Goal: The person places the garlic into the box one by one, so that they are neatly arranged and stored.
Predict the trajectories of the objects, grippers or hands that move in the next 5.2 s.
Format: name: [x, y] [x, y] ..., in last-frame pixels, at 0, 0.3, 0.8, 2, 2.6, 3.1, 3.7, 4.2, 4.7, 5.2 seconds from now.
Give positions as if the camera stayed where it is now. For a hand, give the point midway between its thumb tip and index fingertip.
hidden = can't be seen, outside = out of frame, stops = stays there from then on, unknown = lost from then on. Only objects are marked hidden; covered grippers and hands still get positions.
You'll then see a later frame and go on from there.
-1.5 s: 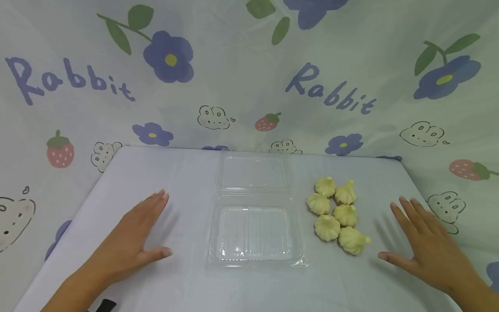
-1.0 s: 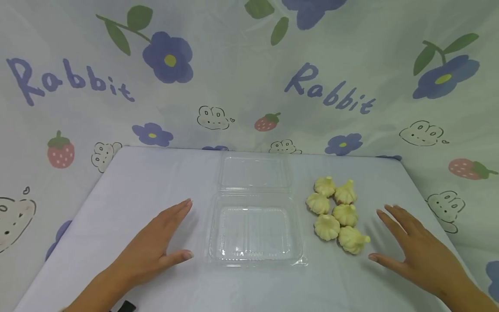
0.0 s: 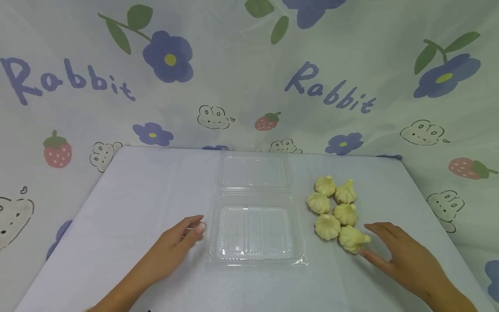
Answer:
garlic bulb: [352, 239] [352, 239] [351, 238] [351, 237] [351, 238] [357, 234] [353, 225] [330, 220] [298, 213] [264, 208]
left hand: [198, 223] [200, 231] [201, 238] stops
right hand: [361, 244] [358, 245] [352, 243] [350, 243] [351, 243] [358, 241] [355, 233] [331, 226] [300, 217] [264, 211]

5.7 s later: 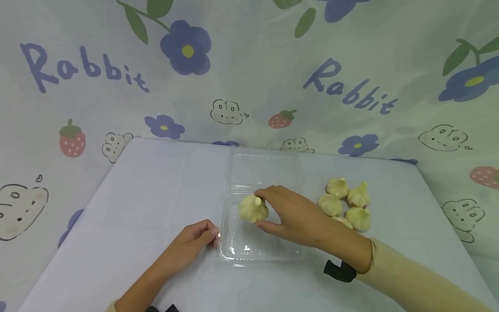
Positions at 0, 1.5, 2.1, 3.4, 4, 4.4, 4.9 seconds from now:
garlic bulb: [253, 209] [237, 214] [238, 217] stops
right hand: [252, 212] [234, 215] [235, 219] [245, 222] [257, 220] [280, 216] [314, 218]

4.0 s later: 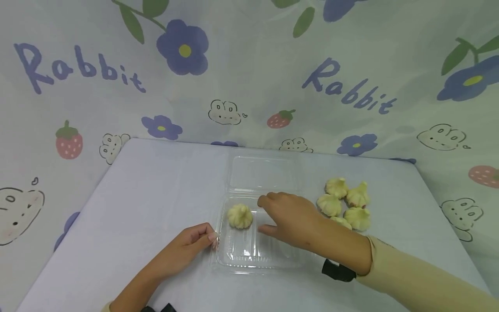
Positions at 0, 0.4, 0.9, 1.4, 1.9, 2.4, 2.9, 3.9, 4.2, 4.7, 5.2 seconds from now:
right hand: [256, 221] [279, 217] [313, 219] [333, 224] [341, 231] [338, 234] stops

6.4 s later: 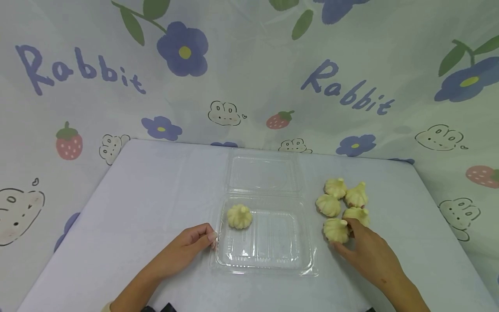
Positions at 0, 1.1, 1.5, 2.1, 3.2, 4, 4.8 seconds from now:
garlic bulb: [336, 231] [336, 231] [338, 228] [337, 224] [290, 210] [268, 217] [264, 219]
right hand: [337, 236] [336, 236] [338, 233] [335, 228] [289, 213] [267, 221] [261, 223]

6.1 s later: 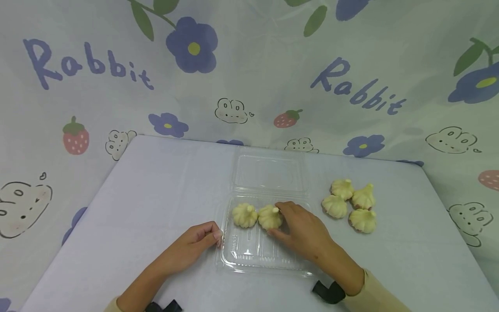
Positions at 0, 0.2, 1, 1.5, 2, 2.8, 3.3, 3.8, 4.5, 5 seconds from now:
right hand: [268, 221] [270, 220] [281, 217] [313, 214] [347, 217] [371, 219] [370, 220] [367, 223] stops

